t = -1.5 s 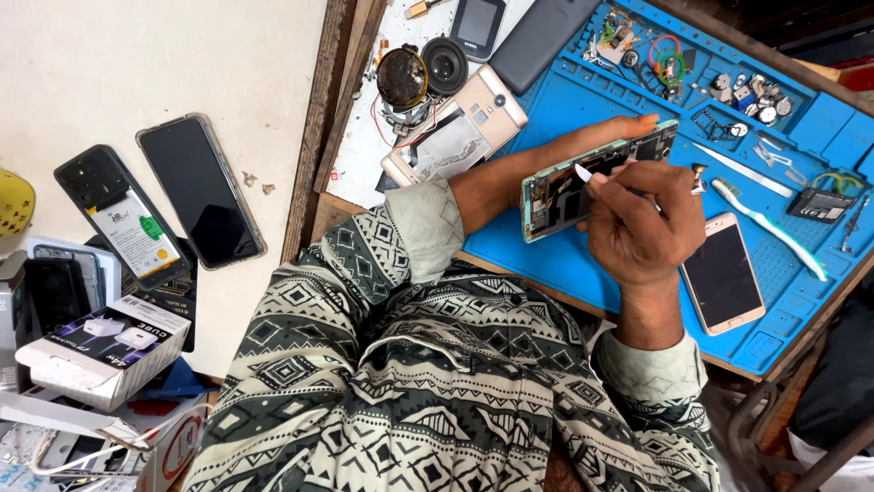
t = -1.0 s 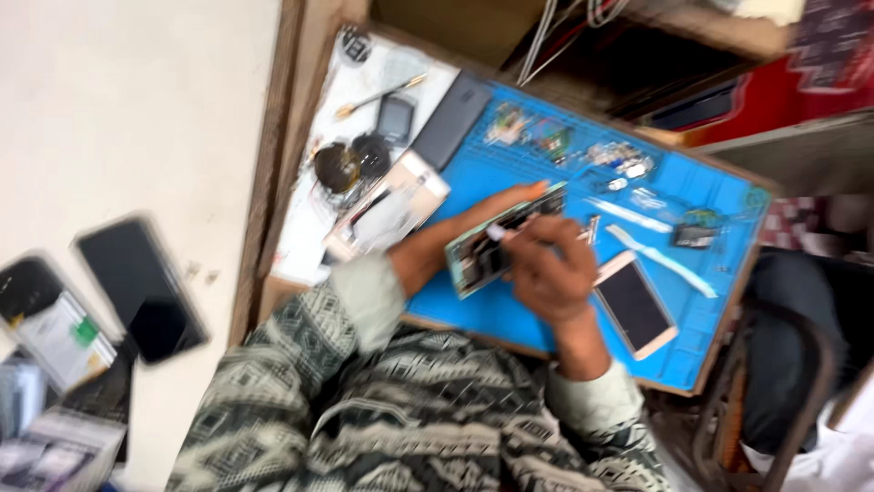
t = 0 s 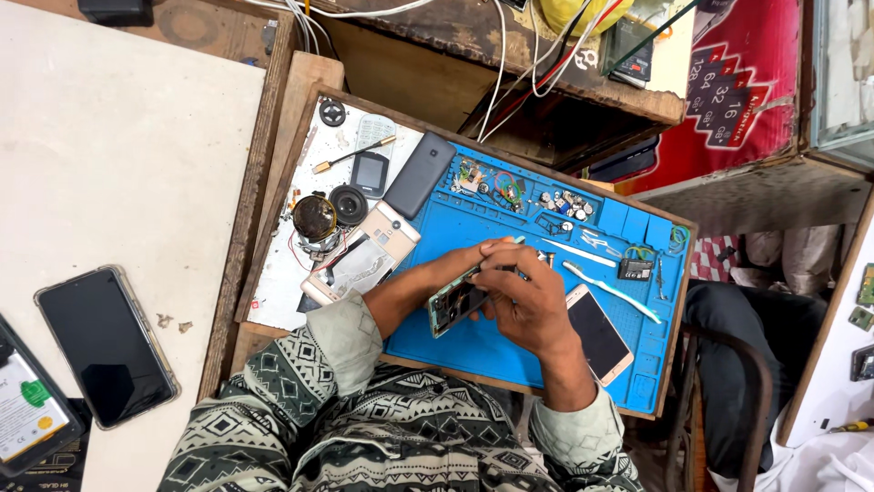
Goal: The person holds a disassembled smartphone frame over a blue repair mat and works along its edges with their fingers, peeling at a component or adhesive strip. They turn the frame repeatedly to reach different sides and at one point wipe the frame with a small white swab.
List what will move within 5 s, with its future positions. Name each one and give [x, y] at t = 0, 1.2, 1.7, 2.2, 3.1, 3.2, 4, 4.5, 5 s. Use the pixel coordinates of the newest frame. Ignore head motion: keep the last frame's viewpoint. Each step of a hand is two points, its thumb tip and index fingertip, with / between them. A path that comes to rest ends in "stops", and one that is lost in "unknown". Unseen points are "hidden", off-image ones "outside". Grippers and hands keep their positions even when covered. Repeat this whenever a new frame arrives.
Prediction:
mint-green disassembled smartphone frame: [471, 287] [479, 294] [483, 287] [486, 265] [482, 249] [481, 249] stops
slim metal craft knife: [509, 269] [509, 290] [512, 300] [522, 308] [546, 308] [546, 309] [540, 310] [538, 306] [534, 296]
left hand: [505, 236]/[518, 276] [517, 246]/[505, 299] [511, 244]/[516, 280] [488, 230]/[500, 206] [474, 232]/[456, 183] [474, 233]/[455, 183] [479, 231]/[453, 184] [480, 236]/[448, 186] [483, 240]/[454, 188]
right hand: [493, 286]/[479, 281] [480, 286]/[481, 292] [476, 289]/[477, 299] [483, 295]/[480, 300] [515, 296]/[511, 297] [517, 297]/[509, 295] [512, 297]/[502, 288] [499, 292]/[501, 286] [493, 294]/[502, 292]

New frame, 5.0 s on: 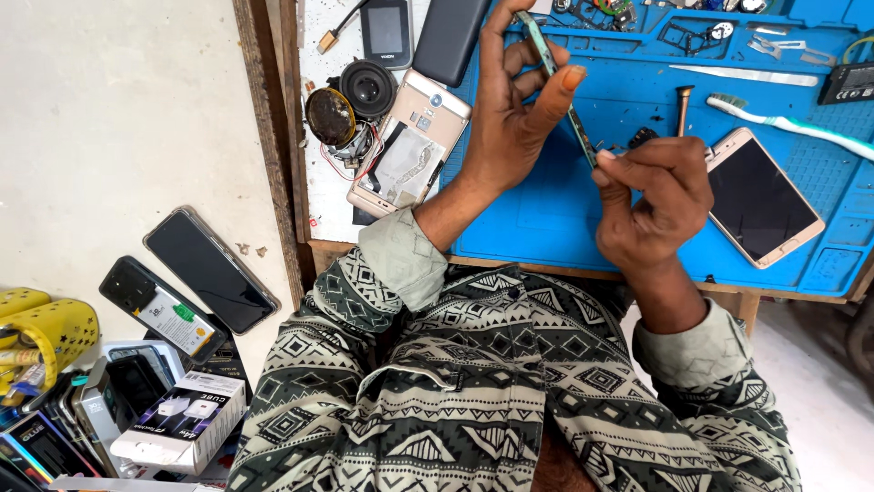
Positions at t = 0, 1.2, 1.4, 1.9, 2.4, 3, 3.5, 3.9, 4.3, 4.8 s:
slim metal craft knife: [653, 159] [649, 177] [648, 175] [655, 161] [658, 162] [652, 172] [654, 167] [652, 170] [656, 159] [657, 157]
left hand: [572, 88]/[524, 11] [568, 93]/[516, 21] [568, 86]/[511, 22] [573, 93]/[512, 18] [577, 101]/[518, 25] [585, 95]/[515, 30] [586, 99]/[516, 34] [588, 100]/[515, 34] [593, 101]/[523, 27] [594, 108]/[528, 22]
right hand: [591, 162]/[603, 160] [611, 170]/[593, 151] [614, 164]/[595, 141] [603, 164]/[612, 162] [600, 156]/[603, 163] [612, 154]/[601, 152] [604, 158]/[603, 153] [604, 154]/[603, 149] [603, 153]/[613, 152] [604, 158]/[616, 154]

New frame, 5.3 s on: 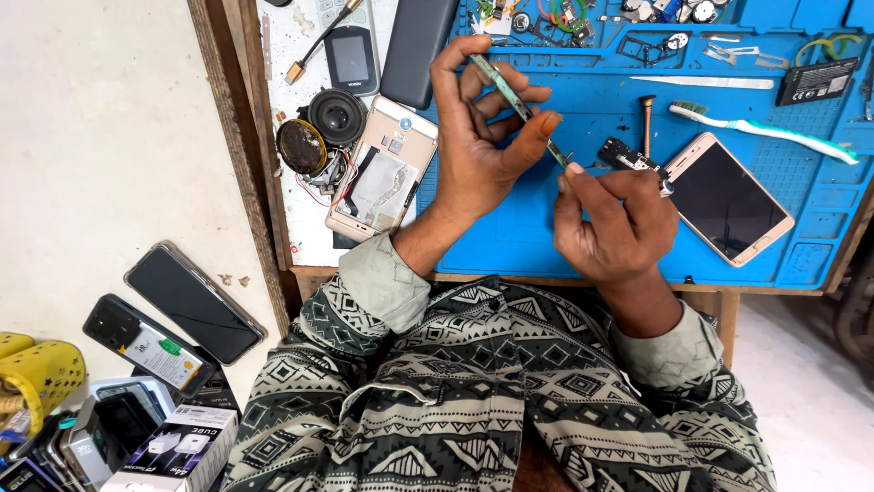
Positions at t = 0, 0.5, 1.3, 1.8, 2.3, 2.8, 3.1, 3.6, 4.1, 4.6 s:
mint-green disassembled smartphone frame: [523, 112] [521, 113] [522, 116] [519, 114] [522, 115] [518, 114] [520, 122] [512, 138] stops
slim metal craft knife: [619, 178] [618, 180] [615, 182] [615, 179] [622, 171] [612, 173] [615, 175] [623, 184] [617, 175] [631, 162]
left hand: [554, 125]/[485, 52] [545, 116]/[482, 48] [546, 124]/[484, 53] [547, 125]/[483, 54] [549, 129]/[486, 55] [537, 129]/[485, 55] [524, 115]/[480, 46] [470, 100]/[508, 31] [454, 103]/[519, 29] [442, 85]/[541, 27]
right hand: [568, 171]/[571, 168] [565, 177]/[575, 178] [564, 176]/[568, 176] [560, 168]/[560, 168] [556, 173]/[566, 172] [549, 179]/[561, 171] [562, 176]/[579, 164] [587, 168]/[595, 159] [589, 169]/[599, 154] [608, 153]/[611, 146]

